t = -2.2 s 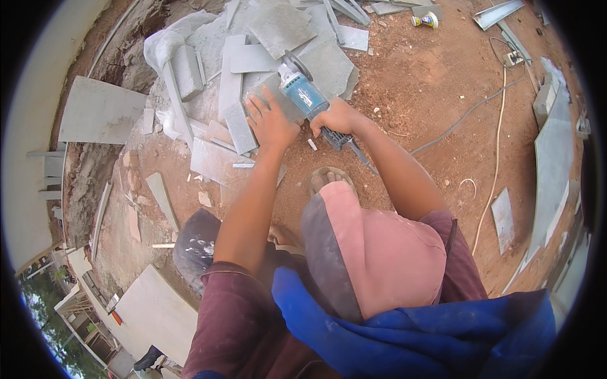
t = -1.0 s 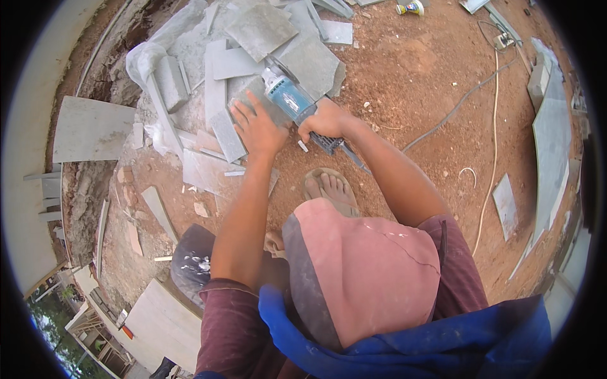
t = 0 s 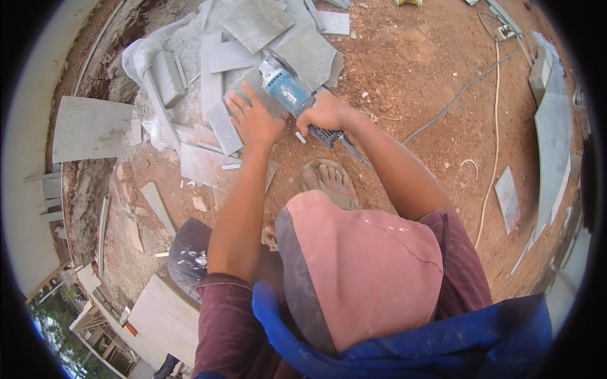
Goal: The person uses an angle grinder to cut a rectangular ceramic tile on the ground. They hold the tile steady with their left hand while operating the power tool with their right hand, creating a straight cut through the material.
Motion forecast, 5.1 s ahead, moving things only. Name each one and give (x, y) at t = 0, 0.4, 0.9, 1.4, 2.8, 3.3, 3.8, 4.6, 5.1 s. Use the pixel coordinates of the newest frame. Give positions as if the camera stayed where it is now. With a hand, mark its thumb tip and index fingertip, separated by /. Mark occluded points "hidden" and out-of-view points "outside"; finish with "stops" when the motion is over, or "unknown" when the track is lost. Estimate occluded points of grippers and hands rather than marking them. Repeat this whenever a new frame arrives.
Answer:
teal angle grinder: (291, 92) (291, 93) (292, 94) (292, 94) (295, 96) (296, 98) (297, 99) (301, 102) (302, 104)
right hand: (304, 129)/(312, 125) (304, 131)/(312, 127) (306, 132)/(314, 127) (304, 132)/(313, 127) (309, 134)/(316, 130) (310, 136)/(319, 131) (311, 137)/(320, 131) (315, 140)/(320, 134) (315, 143)/(321, 136)

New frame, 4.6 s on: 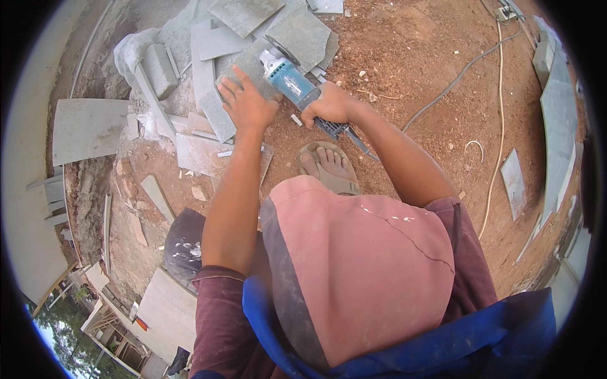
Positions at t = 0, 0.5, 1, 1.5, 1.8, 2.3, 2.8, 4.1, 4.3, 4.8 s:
teal angle grinder: (295, 83) (296, 85) (298, 87) (299, 87) (299, 88) (302, 90) (307, 98) (317, 50) (276, 68) (224, 108)
square gray tile: (249, 74) (249, 74) (249, 74) (249, 74) (249, 74) (249, 74) (249, 74) (162, 191) (192, 251) (231, 271)
right hand: (311, 122)/(316, 115) (311, 125)/(318, 118) (313, 126)/(320, 118) (314, 127)/(321, 119) (315, 128)/(321, 119) (316, 128)/(322, 121) (325, 137)/(331, 128) (334, 89)/(333, 79) (300, 98)/(300, 87) (250, 126)/(255, 117)

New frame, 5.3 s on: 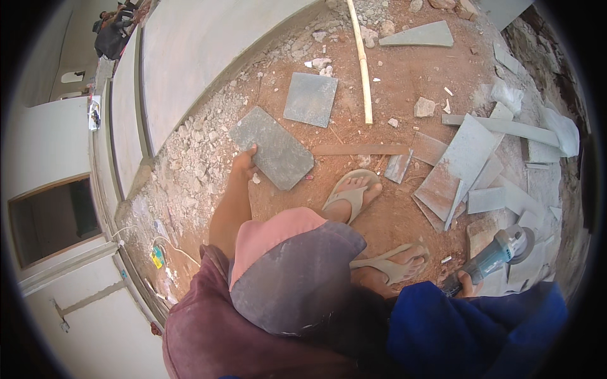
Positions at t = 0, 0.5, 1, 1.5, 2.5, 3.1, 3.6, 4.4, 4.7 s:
teal angle grinder: (488, 260) (480, 293) (430, 328) (416, 325) (407, 328) (415, 326) (431, 316) (485, 267) (488, 268)
long speckled gray tile: (272, 148) (276, 87) (536, 172) (488, 242) (488, 228) (486, 240) (486, 249) (490, 286) (490, 286)
angular gray tile offcut: (485, 285) (485, 285) (485, 285) (485, 285) (491, 274) (495, 313) stops
left hand: (256, 145)/(254, 148) (237, 71)/(233, 59) (530, 123)/(529, 94) (482, 221)/(477, 207) (459, 276)/(495, 286) (472, 234)/(524, 225) (457, 221)/(503, 230) (484, 265)/(508, 237) (482, 276)/(502, 247)
right hand: (463, 271)/(465, 264) (452, 298)/(457, 290) (413, 318)/(416, 318) (398, 315)/(402, 315) (391, 318)/(394, 316) (399, 317)/(402, 316) (412, 308)/(418, 307) (458, 271)/(465, 270) (462, 269)/(467, 268)

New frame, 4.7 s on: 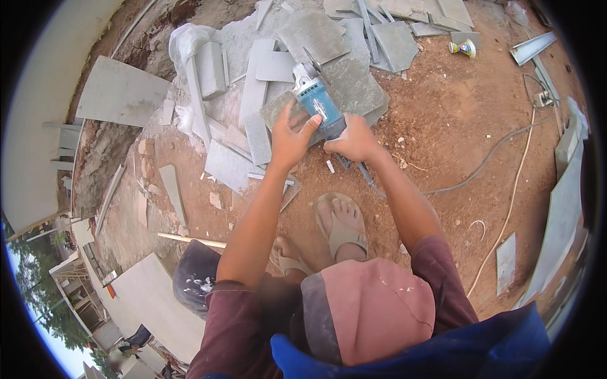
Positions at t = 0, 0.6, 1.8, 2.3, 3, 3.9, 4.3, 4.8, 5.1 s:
teal angle grinder: (322, 106) (321, 103) (319, 102) (319, 102) (321, 105) (325, 110) (328, 113) (331, 118) (333, 121)
left hand: (320, 117)/(296, 99) (328, 119)/(297, 99) (326, 116)/(295, 100) (307, 126)/(284, 104) (309, 131)/(289, 108) unknown
right hand: (327, 147)/(336, 134) (329, 145)/(336, 133) (327, 142)/(335, 131) (327, 142)/(337, 129) (328, 145)/(336, 134) (334, 150)/(341, 137) (337, 153)/(346, 140) (339, 158)/(349, 145) (340, 161)/(348, 147)

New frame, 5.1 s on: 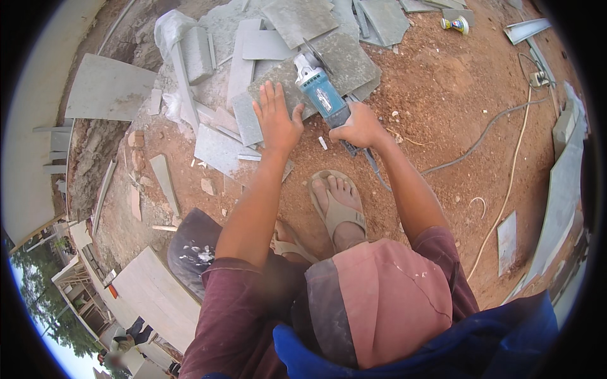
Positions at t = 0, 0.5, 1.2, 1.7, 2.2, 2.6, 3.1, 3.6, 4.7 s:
teal angle grinder: (324, 96) (327, 101) (333, 108) (336, 113) (340, 119) (343, 124) (344, 129) stops
right hand: (334, 136)/(341, 123) (336, 141)/(343, 127) (341, 149)/(348, 135) (345, 153)/(352, 140) (347, 158)/(354, 147) (350, 163)/(358, 152) (352, 166)/(360, 154) (354, 173)/(361, 157) (354, 172)/(360, 157)

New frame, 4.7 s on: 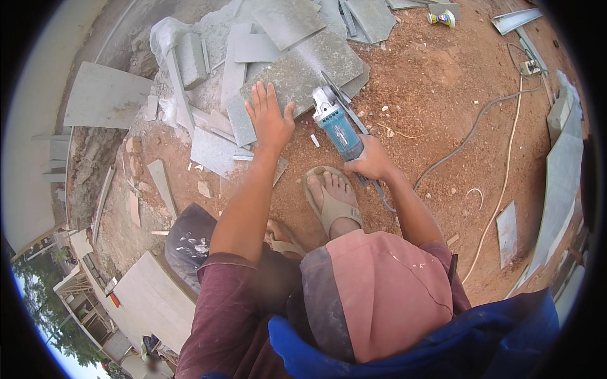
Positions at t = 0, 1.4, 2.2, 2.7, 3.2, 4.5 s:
teal angle grinder: (339, 129) (329, 114) (327, 110) (323, 105) (321, 101) (319, 96)
right hand: (347, 168)/(353, 153) (338, 151)/(342, 138) (335, 147)/(339, 133) (332, 145)/(335, 131) (329, 140)/(324, 124) (329, 134)/(328, 121)

